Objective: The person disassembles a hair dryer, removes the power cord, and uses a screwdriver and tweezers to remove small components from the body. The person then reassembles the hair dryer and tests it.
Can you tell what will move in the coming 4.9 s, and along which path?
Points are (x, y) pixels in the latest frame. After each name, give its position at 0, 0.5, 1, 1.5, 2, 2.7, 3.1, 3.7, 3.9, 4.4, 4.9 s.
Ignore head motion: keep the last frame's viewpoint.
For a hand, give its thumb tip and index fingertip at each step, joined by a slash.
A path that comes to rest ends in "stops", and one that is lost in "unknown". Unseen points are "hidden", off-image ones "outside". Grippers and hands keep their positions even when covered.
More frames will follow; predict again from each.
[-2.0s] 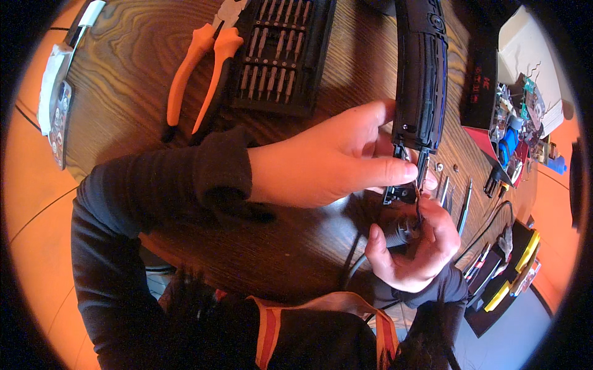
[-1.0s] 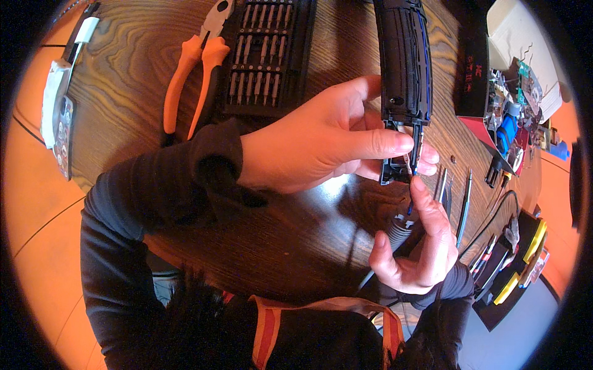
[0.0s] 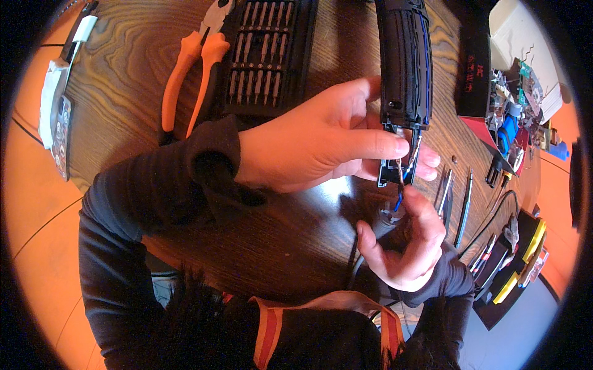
pink and gray hair dryer with exposed black handle: (404, 32) (408, 39) (409, 37) (405, 38) (404, 36) (404, 38) (402, 34) (406, 38) (405, 38) (410, 47) (424, 47)
left hand: (405, 146)/(417, 106) (407, 162)/(422, 125) (399, 175)/(416, 119) (400, 176)/(413, 114) (397, 176)/(409, 112) (393, 168)/(408, 123) (391, 166)/(407, 120) (396, 188)/(416, 112) (391, 183)/(412, 113) (389, 176)/(414, 133) (394, 164)/(412, 131)
right hand: (363, 222)/(403, 185) (369, 225)/(397, 189) (371, 223)/(391, 192) (382, 211)/(402, 168) (376, 210)/(414, 158) (383, 209)/(417, 149) (376, 203)/(414, 140) (371, 224)/(401, 180) (372, 221)/(399, 183) (379, 208)/(410, 152) (390, 212)/(409, 156)

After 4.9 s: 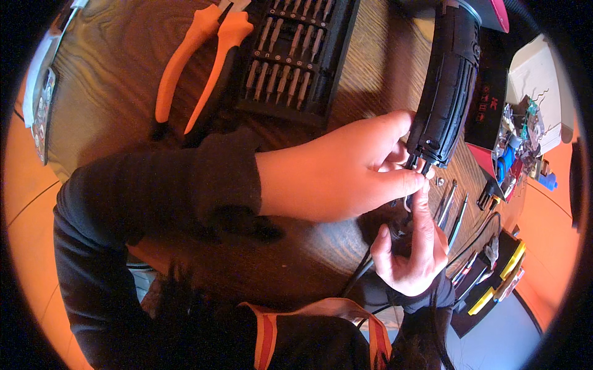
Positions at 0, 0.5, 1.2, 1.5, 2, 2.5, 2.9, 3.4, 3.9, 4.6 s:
pink and gray hair dryer with exposed black handle: (454, 74) (450, 75) (436, 53) (434, 56) (428, 56) (429, 58) (436, 55) (437, 52) (436, 54) (439, 58)
gray power cord: (361, 281) (361, 281) (361, 281) (361, 281) (361, 281) (361, 281) (361, 281) (366, 292) (368, 296) (361, 286)
left hand: (405, 184)/(424, 152) (410, 158)/(425, 141) (397, 123)/(427, 126) (399, 132)/(424, 127) (392, 140)/(418, 129) (413, 166)/(421, 134) (407, 179)/(427, 130) (408, 177)/(428, 129) (408, 180)/(427, 134) (408, 180)/(427, 141)
right hand: (389, 228)/(419, 177) (389, 230)/(422, 176) (440, 245)/(448, 239) (433, 240)/(447, 227) (376, 232)/(420, 183) (377, 227)/(417, 179) (363, 229)/(410, 181) (375, 236)/(415, 220) (389, 245)/(408, 223) (372, 238)/(399, 205)

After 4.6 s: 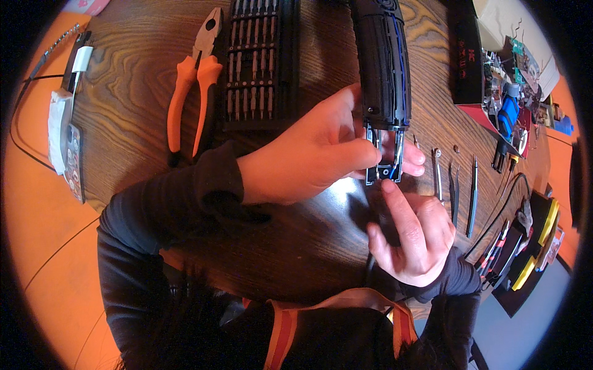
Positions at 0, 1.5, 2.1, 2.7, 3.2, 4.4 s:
pink and gray hair dryer with exposed black handle: (381, 32) (386, 38) (385, 37) (379, 36) (366, 40) (367, 48)
gray power cord: (370, 268) (371, 256) (371, 251) (370, 251) (388, 262) (385, 262)
left hand: (383, 155)/(403, 114) (387, 161)/(405, 117) (390, 150)/(399, 119) (390, 155)/(396, 107) (387, 155)/(401, 101) (388, 166)/(403, 116)
right hand: (378, 220)/(390, 182) (391, 190)/(391, 162) (407, 192)/(400, 169) (382, 221)/(406, 177) (397, 223)/(392, 174) (406, 200)/(400, 187)

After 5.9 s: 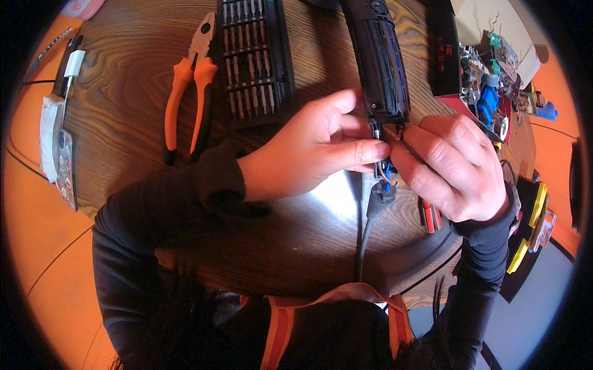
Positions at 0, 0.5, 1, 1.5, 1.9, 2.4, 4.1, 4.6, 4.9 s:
pink and gray hair dryer with exposed black handle: (375, 37) (379, 39) (383, 37) (375, 39) (370, 38) (372, 38) (366, 27) (352, 13) (352, 13)
left hand: (386, 151)/(393, 110) (387, 158)/(396, 117) (385, 163)/(396, 108) (380, 156)/(390, 111) (372, 153)/(385, 119) (371, 145)/(382, 117) (363, 119)/(372, 100) (273, 150)/(247, 80) (320, 307)/(339, 305)
right hand: (417, 174)/(402, 148) (415, 175)/(409, 147) (406, 156)/(390, 126) (394, 157)/(381, 127) (422, 170)/(436, 139) (381, 211)/(401, 197) (462, 265)/(470, 258) (421, 315)/(423, 311) (364, 269)/(369, 258)

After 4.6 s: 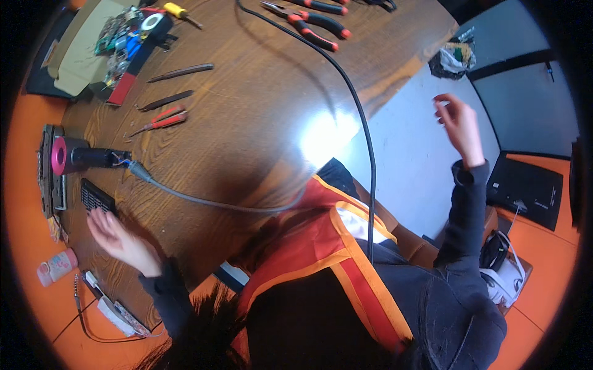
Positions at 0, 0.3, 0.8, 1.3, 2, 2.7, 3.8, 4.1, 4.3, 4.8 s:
gray power cord: (236, 208) (236, 208) (302, 171) (334, 195) (174, 309) (241, 283) (169, 301) (174, 290) (140, 295) (222, 314)
gray cylindrical handle sleeve: hidden hidden hidden hidden hidden hidden (300, 169) (306, 173) (303, 173) (317, 211)
left hand: (108, 218)/(93, 215) (260, 242)/(265, 225) (301, 203)/(301, 174) (328, 204)/(328, 198) outside (345, 275)/(341, 265) (179, 366)/(187, 352) (169, 333)/(166, 329) (283, 296)/(281, 303) (340, 213)/(326, 196)
right hand: (437, 106)/(434, 102) (370, 152)/(358, 142) (334, 135)/(330, 131) (361, 138)/(357, 124) (312, 148)/(303, 138) (353, 214)/(346, 211) (336, 169)/(320, 145) (338, 172)/(337, 155) (337, 175)/(335, 156) (354, 202)/(351, 179)

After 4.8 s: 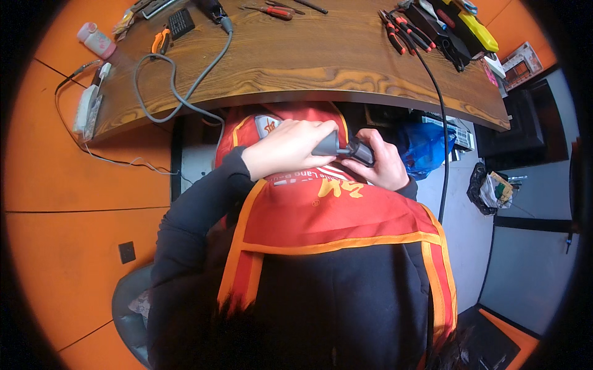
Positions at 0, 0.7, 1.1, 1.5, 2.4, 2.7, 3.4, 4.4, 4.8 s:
gray power cord: (181, 100) (320, 101) (336, 42) (348, 46) (166, 105) (349, 8) (364, 0) (325, 155) (334, 127)
gray cylindrical handle sleeve: (313, 142) (184, 109) (193, 52) (210, 67) (227, 68) (208, 51) (197, 32) (283, 54) (270, 52)
left hand: (329, 160)/(329, 136) (194, 126)/(196, 96) (198, 61)/(199, 28) (238, 69)/(234, 40) (265, 67)/(254, 37) (248, 45)/(237, 20) (218, 41)/(203, 17) (284, 72)/(295, 41) (284, 115)/(271, 80)
right hand: (346, 163)/(358, 138) (486, 130)/(494, 110) (467, 79)/(472, 67) (461, 84)/(465, 67) (301, 43)/(290, 36) outside (511, 56)/(505, 46) (424, 73)/(365, 87) (329, 80)/(322, 99)

